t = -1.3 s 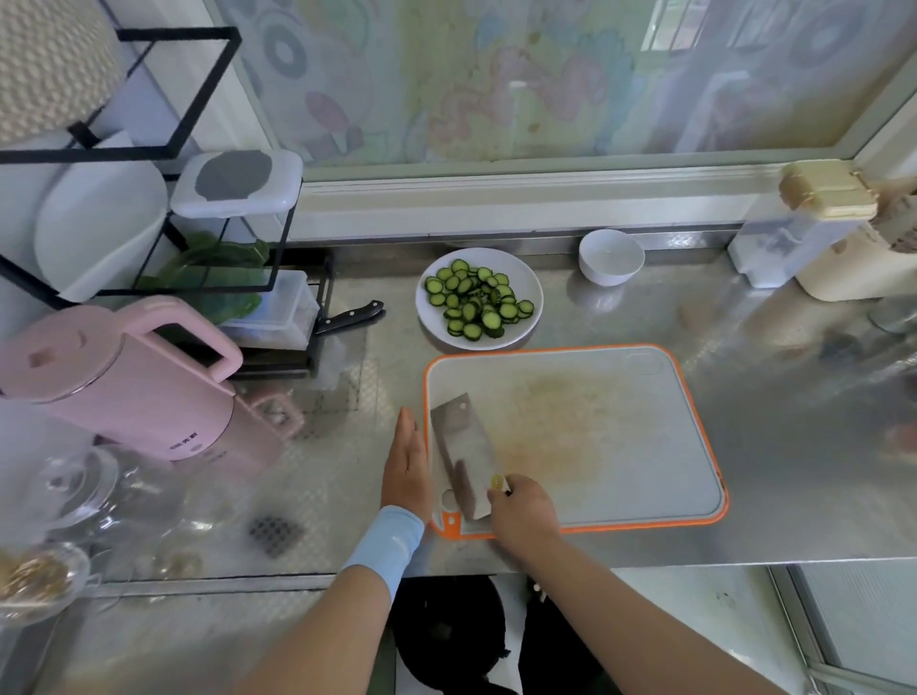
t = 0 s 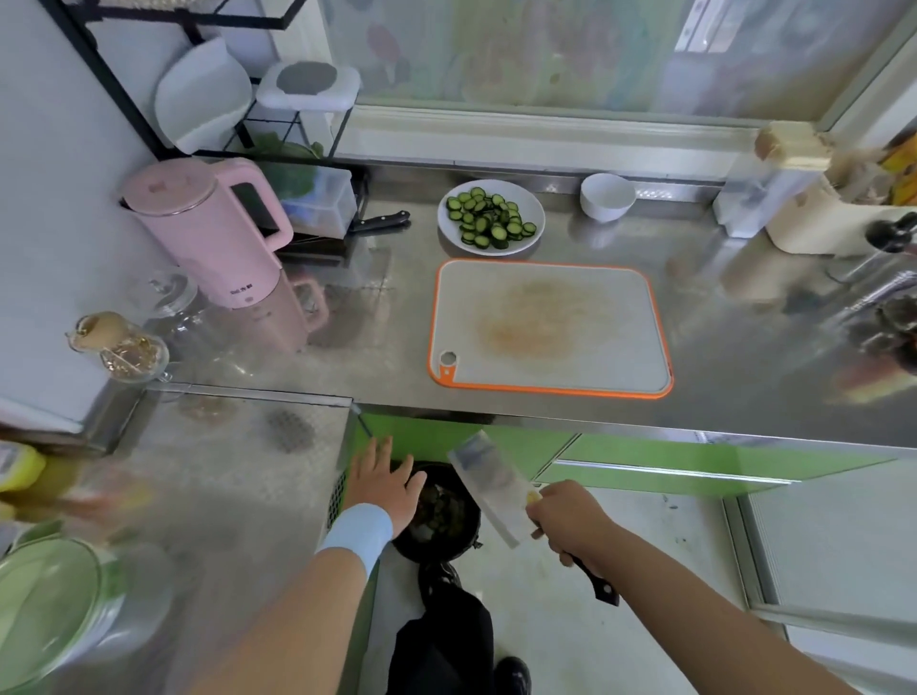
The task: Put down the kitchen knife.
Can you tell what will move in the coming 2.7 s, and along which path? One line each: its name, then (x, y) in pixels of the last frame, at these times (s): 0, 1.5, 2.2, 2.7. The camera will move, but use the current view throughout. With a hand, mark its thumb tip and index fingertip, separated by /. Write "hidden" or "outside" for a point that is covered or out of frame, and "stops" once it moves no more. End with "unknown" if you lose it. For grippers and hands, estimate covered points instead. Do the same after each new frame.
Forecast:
steel cleaver with black handle: (497, 490) (497, 440) (544, 285) (544, 306)
left hand: (417, 465)/(408, 449) (449, 389)/(466, 370) (499, 282)/(514, 282) (504, 310)/(516, 308)
right hand: (537, 510)/(532, 517) (541, 438)/(556, 447) (588, 302)/(566, 294) (578, 323)/(569, 317)

